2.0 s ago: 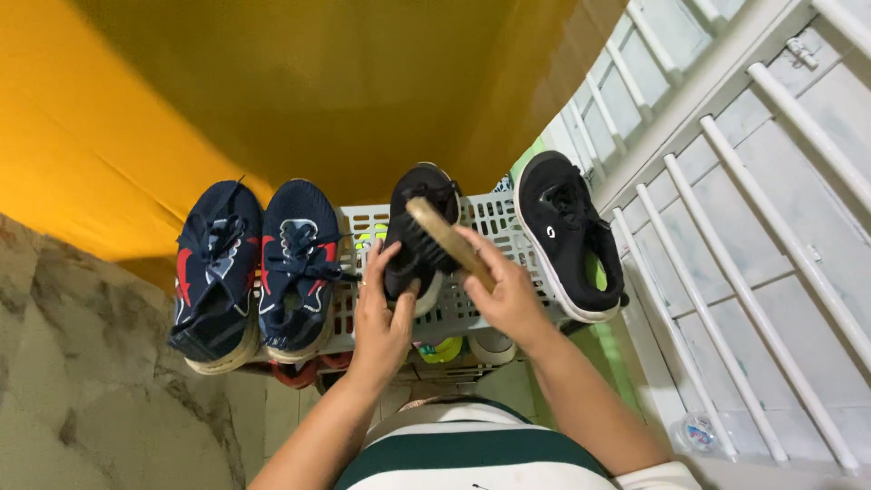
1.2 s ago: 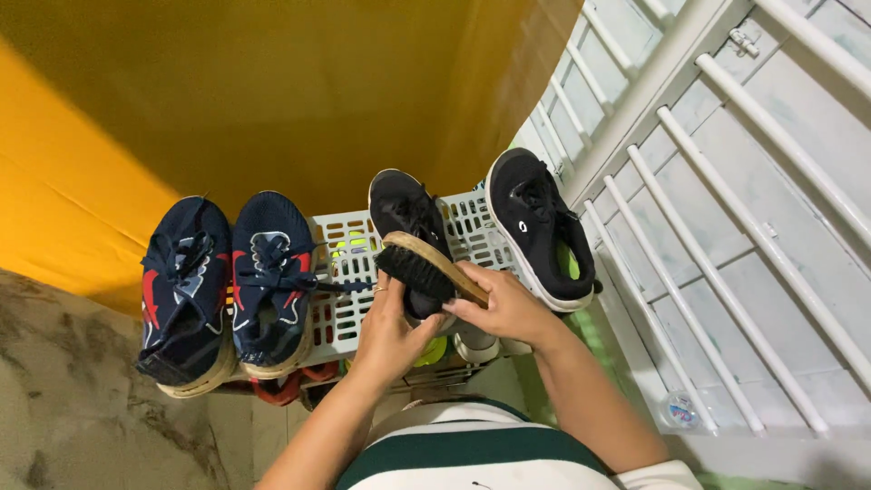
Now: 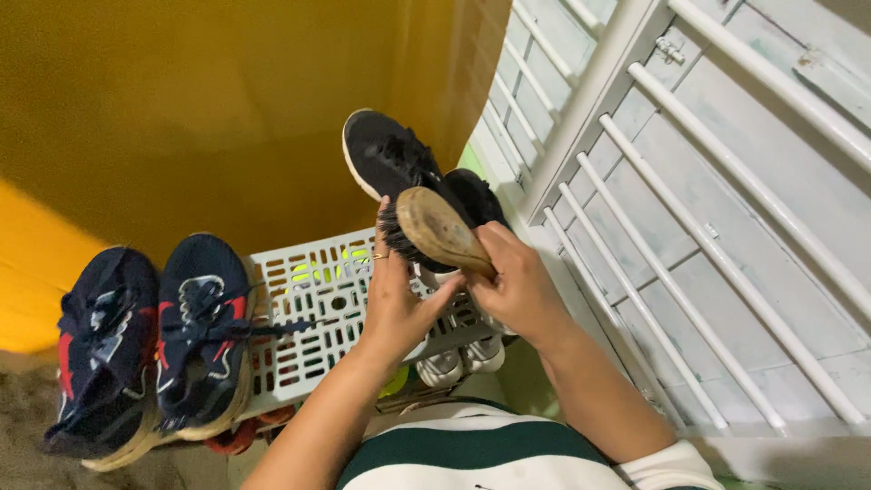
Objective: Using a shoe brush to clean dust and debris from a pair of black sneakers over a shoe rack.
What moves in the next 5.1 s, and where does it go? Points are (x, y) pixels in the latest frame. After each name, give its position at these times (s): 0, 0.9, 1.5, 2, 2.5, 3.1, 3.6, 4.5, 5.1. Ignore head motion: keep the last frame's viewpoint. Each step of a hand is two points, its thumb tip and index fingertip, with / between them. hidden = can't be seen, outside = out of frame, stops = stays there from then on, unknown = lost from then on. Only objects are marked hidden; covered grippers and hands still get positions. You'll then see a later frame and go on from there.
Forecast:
wooden shoe brush: (435, 233) (590, 212) (549, 243) (505, 273) (501, 278) (499, 278) (461, 275) (325, 241) (278, 300)
black sneaker with white sole: (401, 184) (529, 182) (495, 210) (484, 225) (490, 233) stops
black sneaker with white sole: (479, 207) (484, 255) (436, 256) (411, 268) (413, 270) (413, 268) (391, 263) (317, 288) (312, 281)
left hand: (460, 276)/(416, 217) (470, 313)/(491, 274) (424, 315)/(416, 284) (394, 323)/(395, 291) (445, 346)/(406, 300) (451, 351)/(411, 304) (390, 328)/(377, 315) (302, 343)/(286, 335) (297, 339)/(278, 319)
right hand: (466, 270)/(473, 249) (579, 244)/(596, 226) (557, 278)/(567, 259) (535, 311)/(538, 275) (527, 314)/(522, 268) (531, 315)/(527, 288) (491, 314)/(479, 257) (368, 275)/(339, 243) (341, 320)/(308, 284)

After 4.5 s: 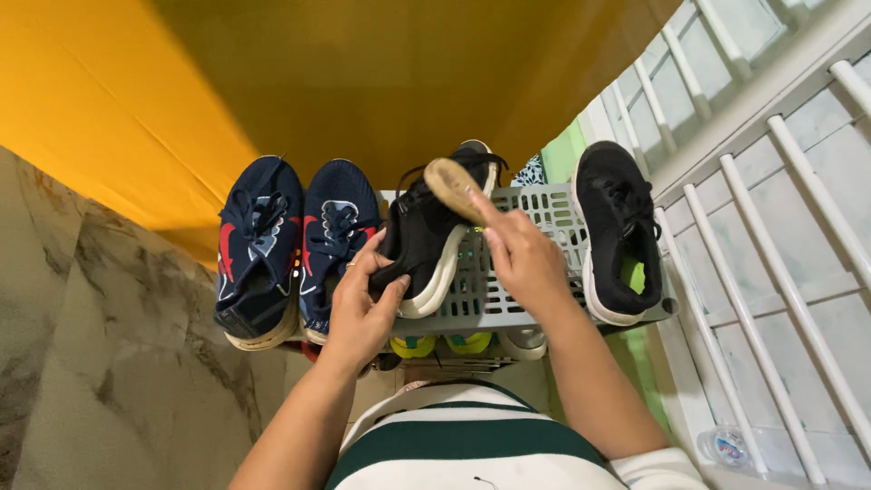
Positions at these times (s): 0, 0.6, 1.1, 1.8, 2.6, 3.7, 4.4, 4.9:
wooden shoe brush: (457, 191) (412, 234) (471, 169) (440, 203) (422, 226) (412, 213) (435, 201) (393, 241)
black sneaker with white sole: (433, 234) (431, 226) (421, 230) (419, 223) (431, 219) (440, 221) (441, 234) (429, 234)
left hand: (404, 282)/(392, 270) (403, 277)/(390, 253) (394, 270)/(381, 255) (387, 260)/(374, 248) (411, 304)/(417, 294) (427, 338)/(430, 315) (424, 307)/(383, 231) (406, 294)/(341, 219)
right hand: (487, 236)/(472, 196) (463, 271)/(445, 227) (495, 216)/(485, 174) (475, 247)/(461, 208) (468, 266)/(444, 224) (451, 252)/(424, 213) (469, 247)/(453, 205) (444, 284)/(416, 248)

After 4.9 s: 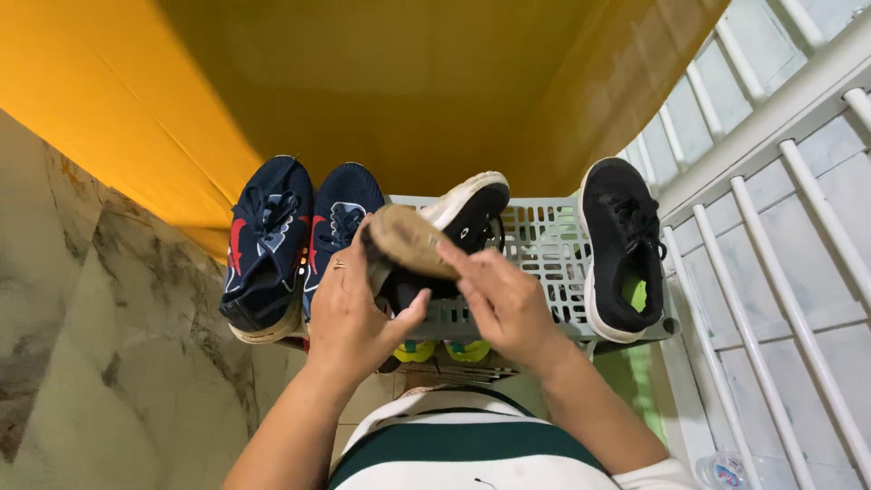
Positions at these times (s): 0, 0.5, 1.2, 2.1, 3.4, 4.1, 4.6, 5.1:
wooden shoe brush: (414, 242) (493, 172) (448, 207) (416, 226) (465, 192) (459, 201) (427, 224) (466, 208)
black sneaker with white sole: (449, 238) (438, 243) (428, 235) (438, 226) (418, 222) stops
left hand: (423, 295)/(365, 219) (414, 293)/(374, 227) (403, 274)/(380, 232) (401, 271)/(378, 232) (405, 263)/(368, 204) (401, 251)/(359, 211) (396, 251)/(342, 199) (397, 245)/(336, 207)
right hand: (461, 288)/(437, 250) (513, 221)/(511, 179) (477, 253)/(466, 213) (460, 267)/(438, 226) (491, 251)/(491, 206) (483, 249)/(479, 209) (473, 272)/(460, 226) (488, 251)/(484, 213)

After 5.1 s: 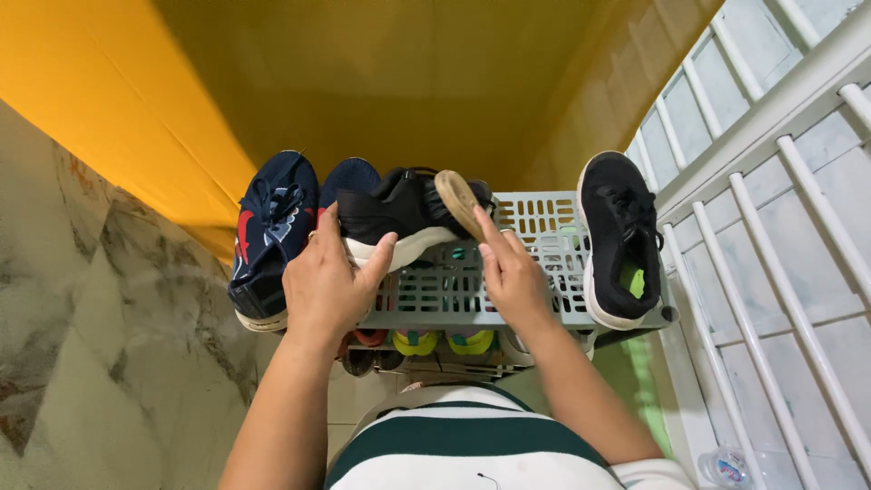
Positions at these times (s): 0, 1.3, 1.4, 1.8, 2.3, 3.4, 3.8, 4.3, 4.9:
wooden shoe brush: (460, 204) (489, 196) (466, 200) (432, 207) (487, 186) (461, 198) (460, 185) (481, 176) (465, 189)
black sneaker with white sole: (408, 218) (416, 218) (412, 215) (429, 218) (404, 194) (420, 230) (428, 249) (411, 235) (415, 242)
left hand: (391, 240)/(330, 204) (379, 238)/(346, 194) (377, 236)/(352, 196) (376, 245)/(362, 204) (392, 247)/(370, 201) (380, 294)/(387, 257) (382, 314)/(385, 284) (365, 303)/(360, 266) (366, 307)/(356, 270)
right hand: (483, 247)/(478, 209) (507, 245)/(506, 203) (500, 256)/(497, 208) (478, 261)/(457, 218) (512, 240)/(510, 194) (508, 250)/(495, 204) (496, 231)/(486, 189) (511, 224)/(513, 178) (490, 232)/(486, 193)

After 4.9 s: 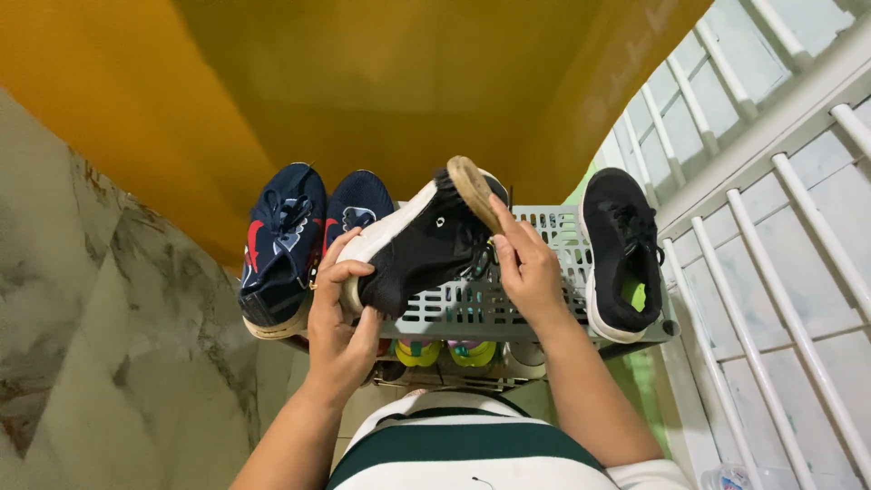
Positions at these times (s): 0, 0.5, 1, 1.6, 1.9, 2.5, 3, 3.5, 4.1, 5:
wooden shoe brush: (474, 193) (485, 194) (471, 190) (472, 203) (471, 204) (437, 219) (478, 168) (419, 189) (498, 143) (468, 186)
black sneaker with white sole: (425, 244) (434, 253) (440, 267) (444, 270) (450, 275) (437, 254) (423, 249) (441, 264) (435, 219) (428, 218)
left hand: (375, 307)/(366, 270) (393, 314)/(401, 279) (399, 331)/(410, 297) (419, 314)/(398, 248) (422, 283)/(410, 249) (411, 241)/(414, 206) (402, 239)/(415, 209) (428, 246)/(426, 208) (413, 232)/(393, 171) (417, 253)/(396, 193)
right hand: (498, 236)/(494, 197) (508, 239)/(507, 199) (498, 230)/(493, 191) (485, 242)/(494, 205) (484, 244)/(491, 205) (485, 255)/(469, 216) (513, 218)/(501, 176) (470, 229)/(443, 190) (524, 196)/(527, 149) (498, 235)/(492, 192)

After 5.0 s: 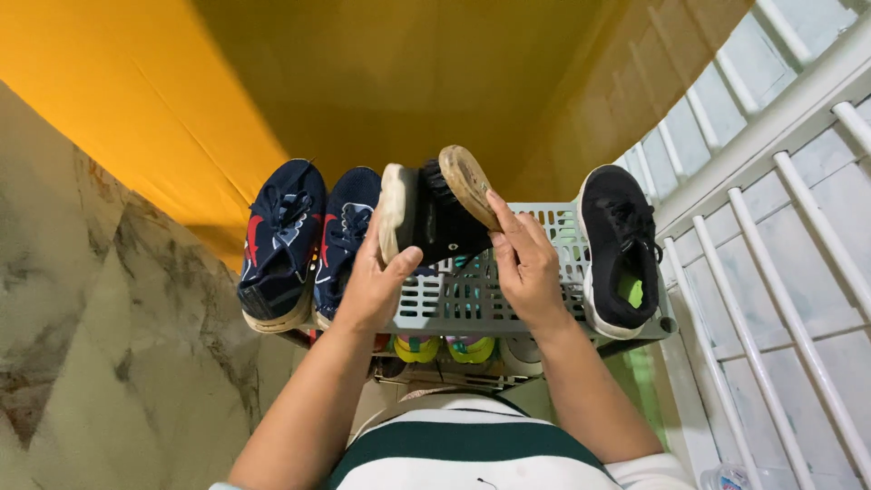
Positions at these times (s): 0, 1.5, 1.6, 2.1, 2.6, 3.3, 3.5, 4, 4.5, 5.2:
wooden shoe brush: (468, 186) (411, 279) (385, 288) (466, 209) (437, 227) (474, 200) (486, 196) (420, 233) (497, 188) (464, 204)
black sneaker with white sole: (429, 218) (445, 236) (440, 241) (428, 258) (418, 261) (429, 254) (427, 254) (412, 253) (407, 252) (434, 260)
left hand: (417, 252)/(397, 193) (393, 305)/(389, 235) (406, 298)/(397, 240) (396, 309)/(393, 247) (397, 307)/(382, 245) (407, 318)/(388, 233) (413, 312)/(382, 235) (395, 292)/(348, 225) (389, 315)/(357, 245) (403, 333)/(411, 275)
right hand: (498, 235)/(492, 193) (494, 311)/(445, 279) (460, 315)/(416, 283) (499, 248)/(485, 208) (489, 280)/(465, 232) (502, 239)/(490, 200) (511, 233)/(502, 195) (461, 273)/(443, 236) (520, 230)/(515, 191) (494, 240)/(483, 201)

